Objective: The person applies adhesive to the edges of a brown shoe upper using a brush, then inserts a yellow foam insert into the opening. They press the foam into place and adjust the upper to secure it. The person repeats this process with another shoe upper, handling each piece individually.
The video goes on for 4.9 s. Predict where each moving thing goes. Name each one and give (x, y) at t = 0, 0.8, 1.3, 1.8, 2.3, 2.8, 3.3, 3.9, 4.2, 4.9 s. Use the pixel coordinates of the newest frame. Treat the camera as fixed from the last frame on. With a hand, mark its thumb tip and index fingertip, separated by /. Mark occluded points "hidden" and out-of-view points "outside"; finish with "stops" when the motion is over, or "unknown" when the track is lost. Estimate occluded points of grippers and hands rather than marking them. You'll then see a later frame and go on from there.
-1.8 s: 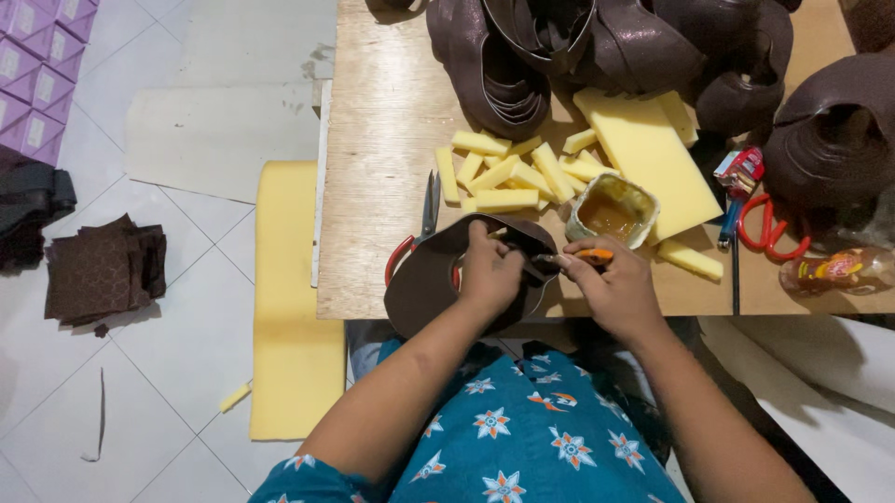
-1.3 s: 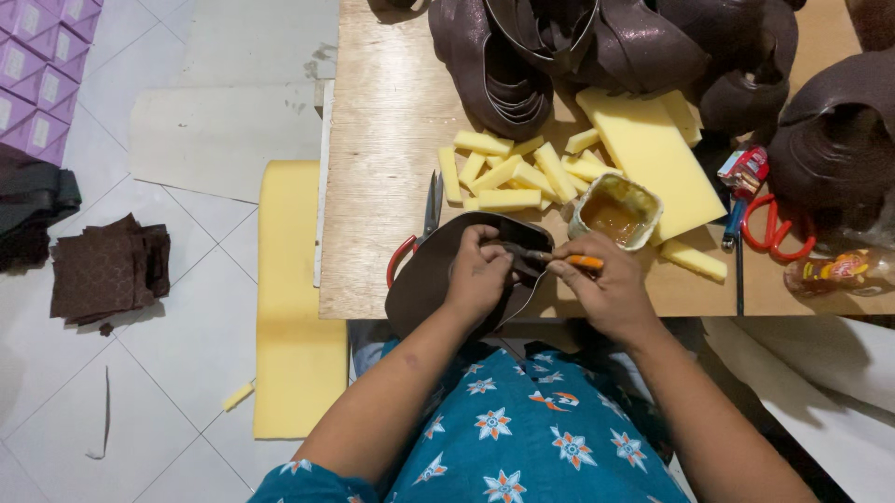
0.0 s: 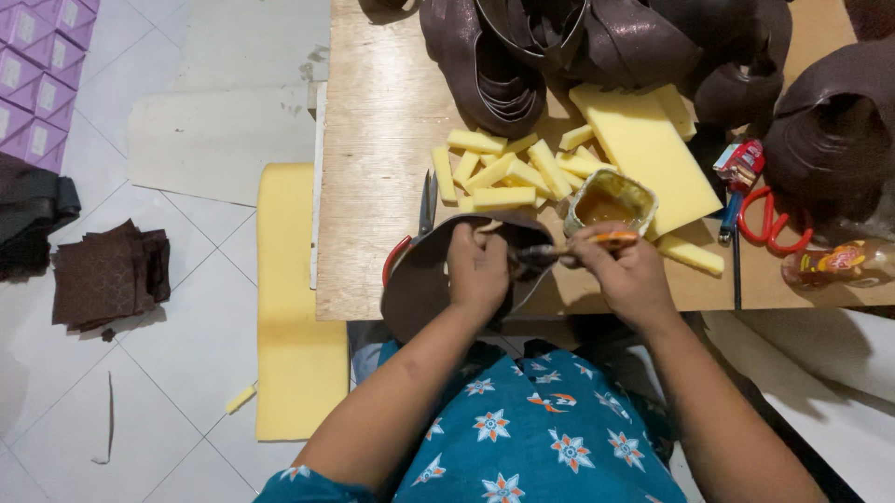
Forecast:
brown shoe upper: (442, 274) (443, 266) (434, 253) (457, 218) (464, 221) (517, 138) (495, 169) (513, 160) (491, 144) (458, 147)
orange-handled glue brush: (573, 249) (592, 261) (660, 222) (709, 248) (556, 188) (638, 180) (563, 245) (548, 202) (611, 193) (519, 238)
left hand: (497, 235)/(489, 234) (499, 244)/(492, 234) (497, 249)/(487, 202) (518, 232)/(519, 198) (531, 239)/(521, 229) (488, 242)/(466, 237) (527, 250)/(503, 222) (508, 258)/(498, 214) (488, 235)/(474, 194) (482, 227)/(472, 208)
right hand: (580, 247)/(577, 242) (611, 240)/(600, 246) (651, 217)/(663, 208) (707, 230)/(710, 224) (537, 197)/(545, 184) (599, 191)/(602, 182) (552, 262)/(546, 229) (530, 231)/(539, 191) (598, 211)/(585, 190) (505, 259)/(517, 234)

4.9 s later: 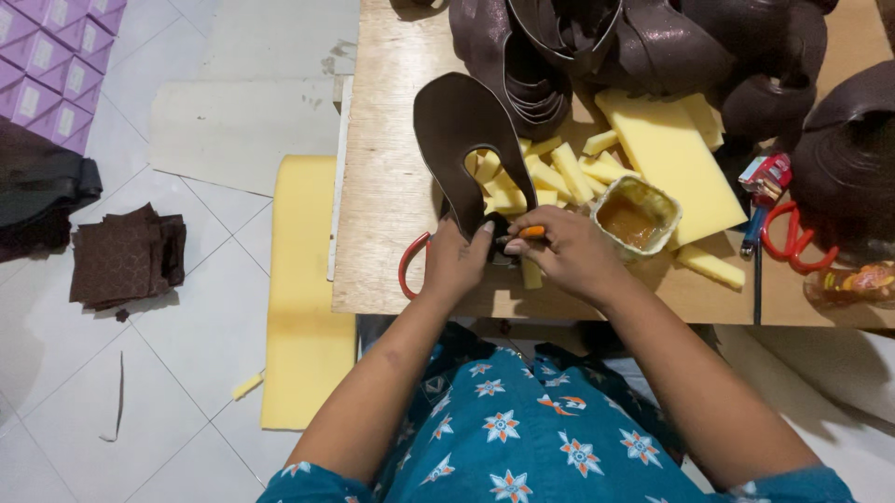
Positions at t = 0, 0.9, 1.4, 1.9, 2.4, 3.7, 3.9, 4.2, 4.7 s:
brown shoe upper: (473, 156) (498, 159) (496, 155) (510, 153) (544, 184) (534, 161) (533, 152) (534, 168) (539, 180)
orange-handled glue brush: (520, 233) (542, 211) (525, 222) (533, 219) (558, 218) (666, 198) (727, 189) (625, 230) (517, 239)
left hand: (490, 224)/(482, 208) (492, 230)/(471, 209) (492, 254)/(476, 197) (494, 257)/(469, 190) (482, 254)/(473, 211) (470, 263)/(476, 220) (473, 265)/(481, 215) (483, 272)/(479, 219) (497, 274)/(478, 228)
right hand: (508, 251)/(518, 231) (543, 206)/(537, 205) (522, 216)/(515, 217) (557, 200)/(539, 210) (561, 209)/(561, 209) (656, 189)/(671, 189) (700, 194)/(718, 195) (630, 232)/(629, 217) (499, 251)/(510, 231)

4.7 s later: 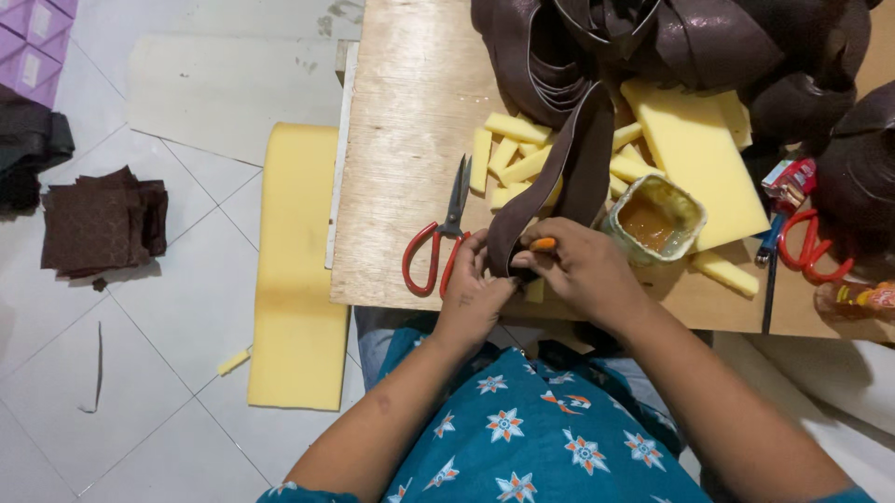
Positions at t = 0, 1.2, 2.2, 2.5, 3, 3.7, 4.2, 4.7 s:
brown shoe upper: (559, 184) (547, 189) (548, 197) (547, 209) (533, 209) (531, 212) (494, 178) (485, 175)
orange-handled glue brush: (537, 247) (562, 247) (569, 254) (562, 262) (621, 232) (555, 278) (564, 277) (615, 251)
left hand: (512, 279)/(492, 229) (512, 282)/(497, 237) (515, 286)/(476, 232) (509, 295)/(492, 251) (504, 291)/(478, 243) (507, 303)/(478, 263) (504, 291)/(469, 251) (503, 288)/(472, 252)
right hand: (519, 259)/(530, 238) (551, 263)/(554, 245) (553, 262)/(563, 252) (545, 272)/(557, 263) (630, 213)/(625, 214) (548, 288)/(553, 280) (557, 292)/(560, 280) (600, 254)/(602, 249)

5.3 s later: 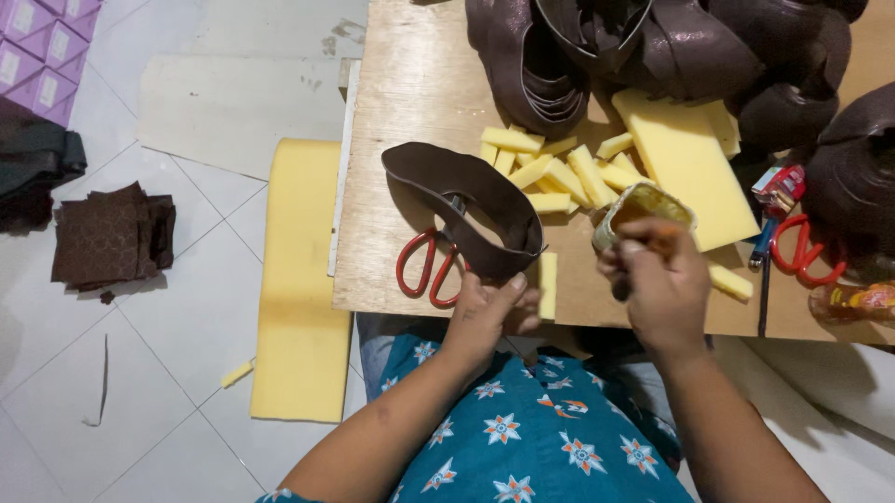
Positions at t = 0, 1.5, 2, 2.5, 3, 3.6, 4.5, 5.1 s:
brown shoe upper: (464, 210) (444, 230) (458, 253) (467, 255) (461, 254) (461, 254) (461, 241) (450, 247)
orange-handled glue brush: (638, 258) (592, 246) (665, 216) (691, 233) (562, 234) (561, 238) stops
left hand: (520, 277)/(507, 267) (495, 227)/(492, 227) (504, 232)/(508, 232) (502, 222)/(501, 184) (497, 215)/(506, 190) (501, 219)/(509, 196) (513, 219)/(512, 196) (522, 238)/(511, 240)
right hand: (633, 247)/(630, 231) (569, 245)/(569, 241) (645, 214)/(659, 206) (683, 234)/(689, 226) (560, 252)/(556, 235) (554, 257)/(553, 239) (549, 246)/(547, 230) (548, 245)/(554, 236)

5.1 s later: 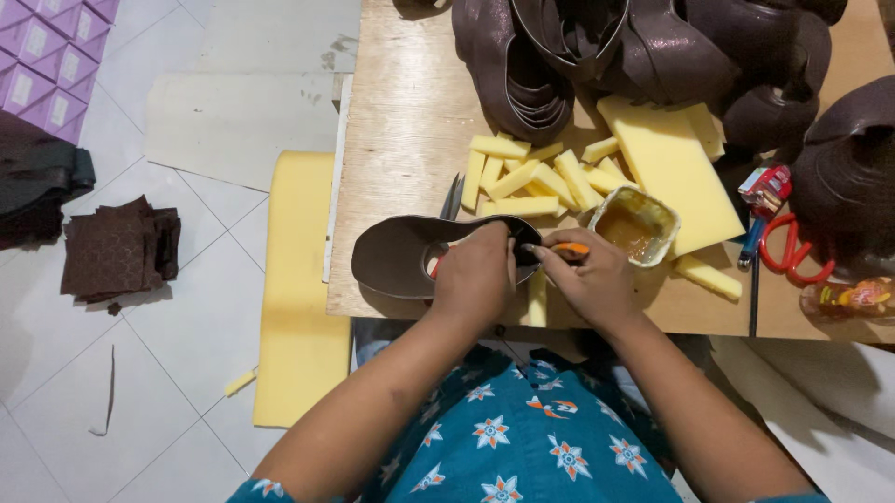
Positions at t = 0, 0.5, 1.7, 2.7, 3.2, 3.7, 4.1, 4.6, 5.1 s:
brown shoe upper: (442, 257) (444, 263) (450, 263) (427, 244) (433, 59) stops
orange-handled glue brush: (557, 250) (562, 260) (572, 276) (516, 192) (552, 30) (650, 214) (638, 217) stops
small tub of glue: (633, 228) (633, 228) (633, 228) (633, 228) (633, 228) (633, 228) (633, 228) (633, 228) (627, 246)
left hand: (514, 246)/(502, 248) (507, 283)/(511, 269) (510, 297)/(497, 288) (488, 317)/(488, 306) (449, 255)/(443, 238) (439, 254)/(427, 225) (444, 254)/(431, 226) stops
right hand: (541, 253)/(547, 243) (547, 261)/(555, 256) (550, 278)/(552, 276) (480, 209)/(474, 195) (522, 36)/(531, 44) (692, 225)/(687, 217) (646, 247)/(710, 214) (630, 267)/(712, 237) (608, 281)/(675, 236)

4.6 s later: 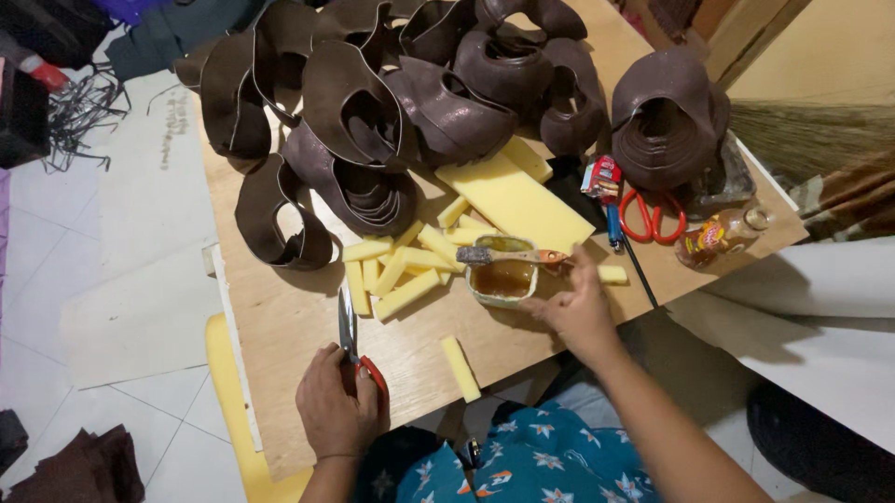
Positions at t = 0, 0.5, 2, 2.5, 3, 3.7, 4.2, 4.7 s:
orange-handled glue brush: (512, 256) (513, 259) (594, 243) (594, 243) hidden hidden hidden hidden
small tub of glue: (502, 274) (512, 288) (602, 259) (602, 259) hidden hidden hidden hidden
yellow foam strip: (460, 369) (460, 369) (427, 257) (417, 248) (435, 258) (423, 254) (448, 275) (441, 274)
brown shoe upper: (235, 95) (235, 95) (235, 95) (235, 95) (234, 76) (255, 147) stops
left hand: (365, 372)/(342, 350) (365, 370)/(342, 348) (331, 337)/(326, 332) (212, 176)/(206, 176) (210, 77)/(189, 80) (212, 144)/(178, 153) (219, 83)/(194, 64) (191, 59)/(180, 56)
right hand: (524, 305)/(577, 245) (515, 323)/(550, 257) (434, 264)/(441, 235) (432, 266)/(439, 235) (449, 276)/(457, 253) (436, 277)/(443, 245) (454, 293)/(461, 265) (452, 290)/(462, 261)

